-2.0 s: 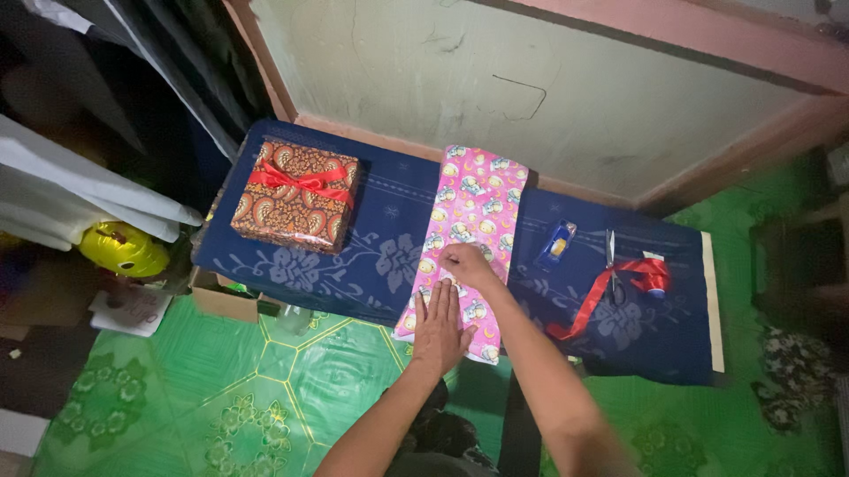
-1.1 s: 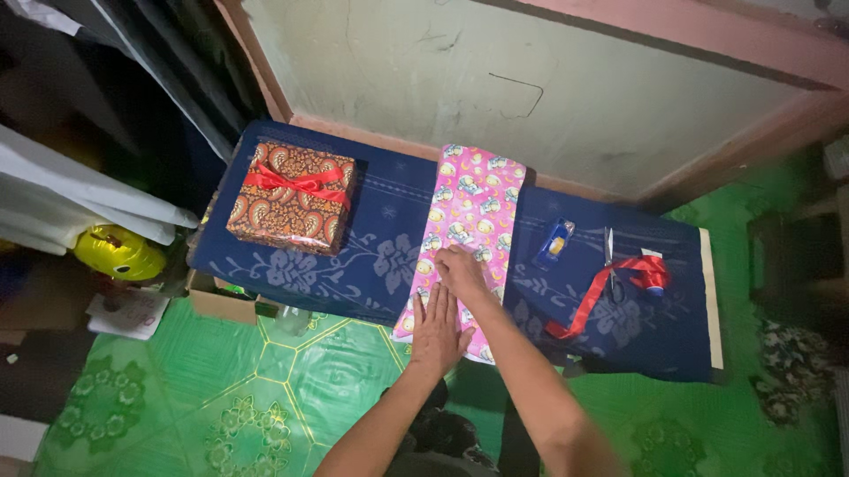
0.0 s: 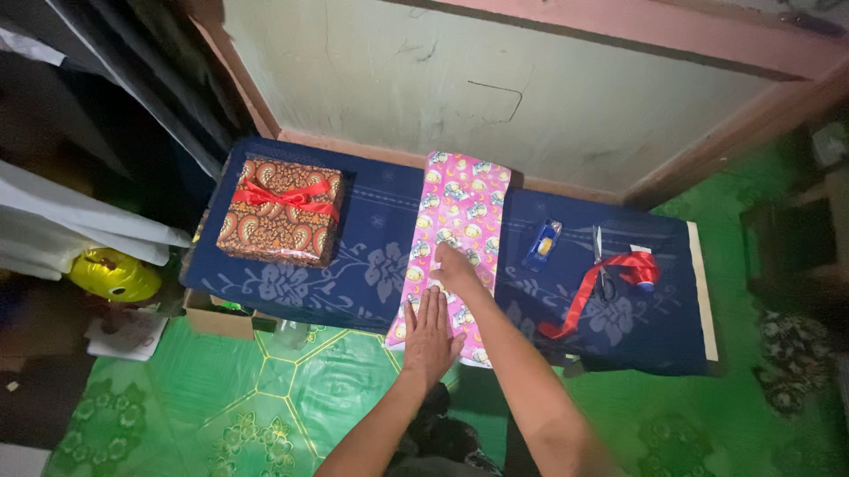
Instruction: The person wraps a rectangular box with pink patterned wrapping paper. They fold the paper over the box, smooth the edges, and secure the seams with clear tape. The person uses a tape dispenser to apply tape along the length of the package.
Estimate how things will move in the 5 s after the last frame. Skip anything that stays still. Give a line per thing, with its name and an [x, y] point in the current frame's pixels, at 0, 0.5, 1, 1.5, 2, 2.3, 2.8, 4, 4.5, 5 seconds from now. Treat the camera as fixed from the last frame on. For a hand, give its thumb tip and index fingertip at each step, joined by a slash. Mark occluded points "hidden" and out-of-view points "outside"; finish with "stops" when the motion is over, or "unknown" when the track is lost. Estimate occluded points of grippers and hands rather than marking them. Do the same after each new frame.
left hand: [464, 335]/[439, 293] [464, 337]/[439, 295] [465, 333]/[439, 296] [451, 320]/[444, 298] [433, 308]/[441, 295] [435, 313]/[442, 296] [441, 315]/[441, 300] [439, 272]/[414, 242] [444, 257]/[421, 230] [449, 241]/[428, 223]
right hand: [432, 273]/[440, 260] [427, 270]/[440, 260] [444, 278]/[443, 269] [464, 288]/[472, 270] [470, 290]/[481, 266] [471, 294]/[484, 269] [474, 297]/[497, 270] [474, 266]/[505, 243] [477, 256]/[508, 237] [482, 230]/[505, 208]

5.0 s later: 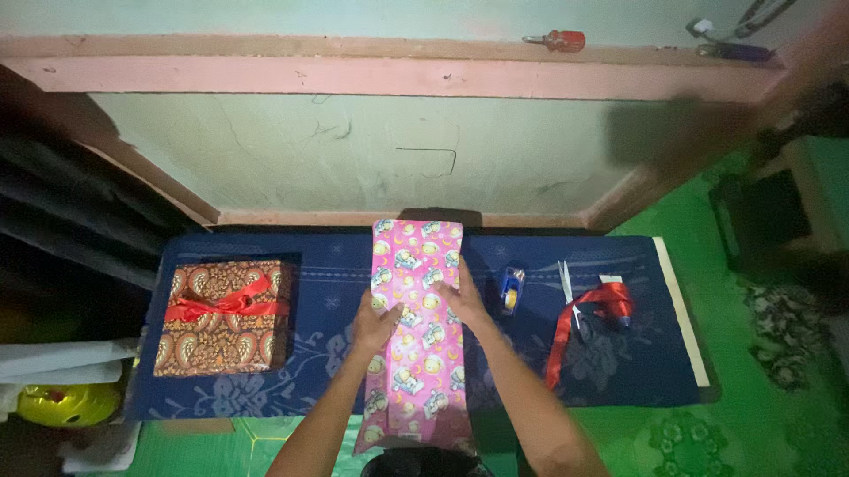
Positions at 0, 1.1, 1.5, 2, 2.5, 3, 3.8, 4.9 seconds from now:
box in pink patterned wrapping paper: [417, 325] [419, 311] [415, 310] [414, 300] [414, 308] stops
left hand: [401, 309]/[378, 289] [439, 276]/[425, 249] [454, 282]/[436, 251] [450, 281]/[433, 248] [452, 282]/[433, 250] [415, 270]/[386, 247] [391, 257]/[381, 254] [386, 249]/[388, 255]
right hand: [436, 286]/[458, 256] [452, 220]/[446, 214] [450, 222]/[442, 217] [458, 209]/[465, 195] [449, 244]/[458, 235] [445, 255]/[456, 253] [444, 254]/[449, 251] [444, 256]/[453, 244]

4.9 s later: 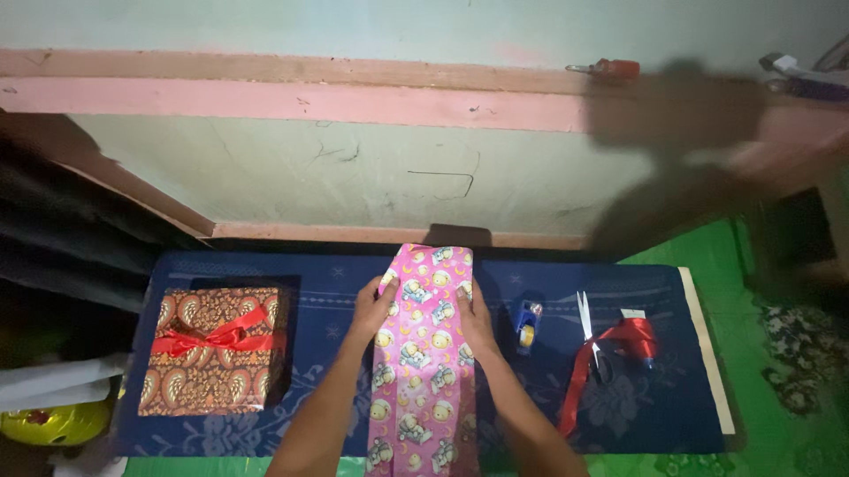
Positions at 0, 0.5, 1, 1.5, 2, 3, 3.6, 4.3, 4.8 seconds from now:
left hand: [396, 282]/[397, 285] [388, 273]/[398, 288] [403, 284]/[406, 287] [381, 275]/[396, 282] [380, 268]/[394, 278] [398, 282]/[399, 291] [390, 276]/[398, 284] [397, 277]/[404, 285] [399, 278]/[400, 288]
right hand: [460, 292]/[469, 276] [460, 291]/[472, 276] [459, 293]/[471, 276] [459, 293]/[472, 277] [459, 292]/[471, 276] [460, 291]/[470, 275] [460, 292]/[471, 276] [458, 291]/[471, 275] [449, 284]/[472, 255]

